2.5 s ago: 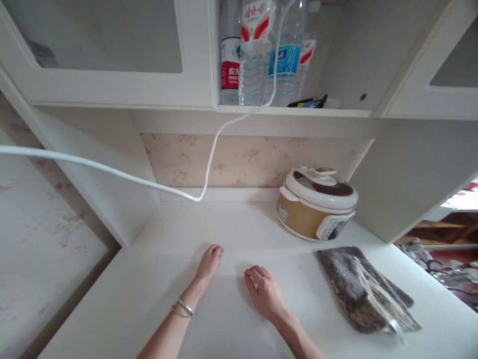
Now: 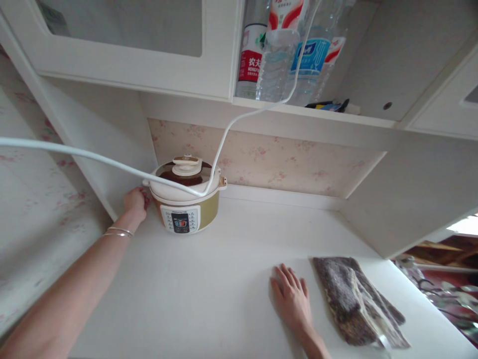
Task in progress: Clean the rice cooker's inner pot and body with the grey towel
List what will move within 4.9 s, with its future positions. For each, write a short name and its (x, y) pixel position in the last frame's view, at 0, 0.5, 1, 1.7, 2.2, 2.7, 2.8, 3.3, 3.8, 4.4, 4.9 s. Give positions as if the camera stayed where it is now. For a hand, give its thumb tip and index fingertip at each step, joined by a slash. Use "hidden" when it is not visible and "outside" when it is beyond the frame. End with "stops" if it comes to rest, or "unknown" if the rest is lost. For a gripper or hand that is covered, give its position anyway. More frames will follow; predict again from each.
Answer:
grey towel: (357, 301) (300, 288) (253, 278) (161, 285) (162, 275) (160, 273) stops
left hand: (144, 194)/(145, 193) (150, 270)/(151, 276) (155, 277)/(157, 284) (143, 295)/(149, 283) (139, 280)/(146, 270) (132, 272)/(142, 267) (119, 268)/(131, 263) (147, 195)/(146, 180) (143, 185)/(148, 183) stops

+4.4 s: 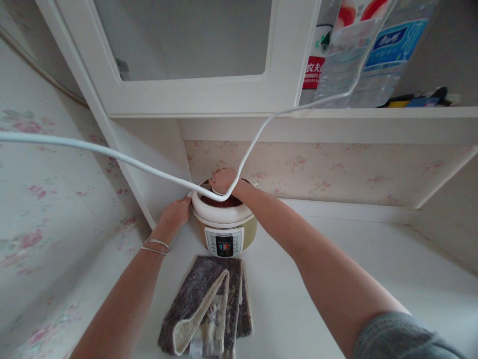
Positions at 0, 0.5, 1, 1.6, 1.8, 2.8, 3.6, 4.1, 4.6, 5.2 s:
gold and white rice cooker body: (225, 232) (223, 231) (224, 229) (226, 232) (226, 232) (226, 232) (226, 232) (233, 233) (278, 242) (301, 244)
white and brown rice cooker lid: (223, 197) (222, 198) (223, 195) (224, 196) (224, 196) (224, 196) (224, 196) (231, 199) (280, 202) (306, 208)
left hand: (188, 206)/(189, 204) (188, 206)/(191, 201) (197, 225)/(195, 215) (299, 298)/(304, 301) (295, 297)/(299, 299) (295, 299)/(300, 302) (290, 294)/(293, 304) (286, 291)/(289, 304) (286, 292)/(289, 306) (297, 268)/(272, 244)
right hand: (209, 180)/(215, 179) (221, 190)/(217, 182) (290, 299)/(280, 297) (295, 315)/(280, 301) (294, 316)/(279, 299) (294, 316)/(279, 299) (269, 201)/(270, 201) (263, 201)/(264, 209) (314, 203)/(313, 209) (319, 182)/(316, 180)

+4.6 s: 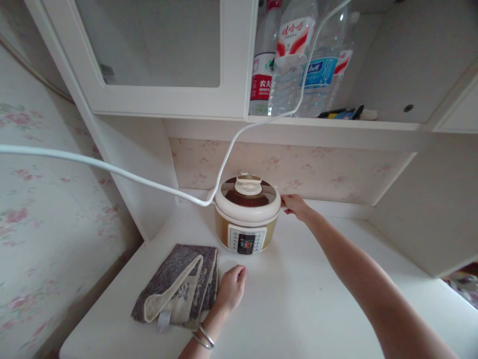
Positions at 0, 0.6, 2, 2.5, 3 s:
gold and white rice cooker body: (246, 229) (261, 229) (258, 226) (260, 221) (262, 219)
white and brown rice cooker lid: (248, 194) (264, 197) (259, 192) (305, 178) hidden
left hand: (246, 268)/(248, 281) (254, 247)/(238, 229) (255, 230)/(231, 206) stops
right hand: (280, 197)/(278, 202) (280, 178)/(280, 176) (252, 172)/(258, 173) (310, 152)/(315, 163) unknown

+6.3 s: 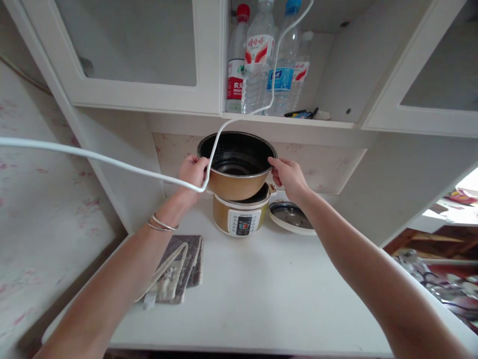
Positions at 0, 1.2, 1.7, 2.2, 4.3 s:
gold inner pot with black interior: (238, 166) (160, 222) (165, 225) (171, 227) hidden
grey towel: (172, 269) (148, 273) (180, 290) (219, 307) (160, 224)
right hand: (268, 159)/(275, 167) (138, 306)/(148, 272) (195, 298)/(181, 289) (241, 323)/(217, 300) (171, 228)/(169, 230)

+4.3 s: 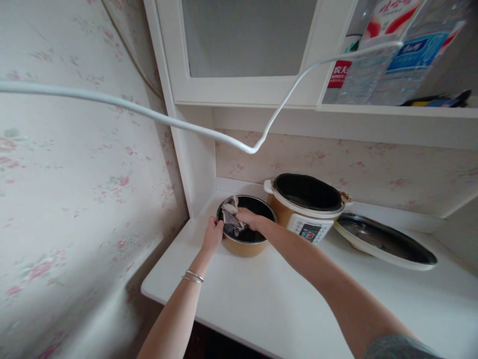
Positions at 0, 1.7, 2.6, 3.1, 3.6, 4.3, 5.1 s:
gold inner pot with black interior: hidden (246, 225) (245, 225) (246, 226) (240, 224) (243, 219) (238, 215)
grey towel: (232, 216) (236, 225) hidden hidden (306, 214) (262, 251) (254, 246)

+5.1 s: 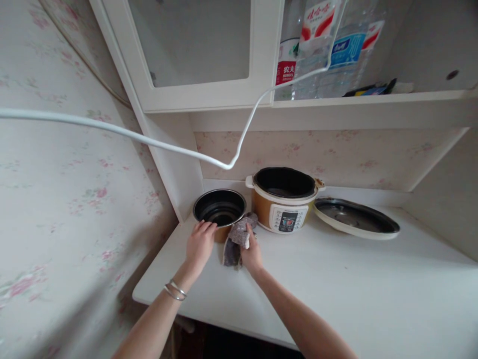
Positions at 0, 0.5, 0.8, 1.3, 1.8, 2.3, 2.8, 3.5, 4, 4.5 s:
grey towel: (239, 239) (245, 237) (240, 243) (250, 238) (241, 242) (254, 230) (245, 239) stops
left hand: (215, 231)/(219, 225) (206, 225)/(211, 223) (222, 225)/(225, 224) (209, 227)/(214, 219) (221, 231)/(221, 231) (200, 224)/(204, 217) (232, 239)/(238, 232) (210, 233)/(212, 226) (200, 222)/(203, 214) (225, 242)/(234, 230)
right hand: (245, 244)/(247, 223) (250, 237)/(251, 221) (245, 246)/(249, 227) (255, 236)/(251, 224) (247, 244)/(249, 226) (255, 225)/(252, 219) (250, 235)/(246, 228) (242, 239)/(241, 232) (247, 231)/(245, 225) (241, 241)/(239, 234)

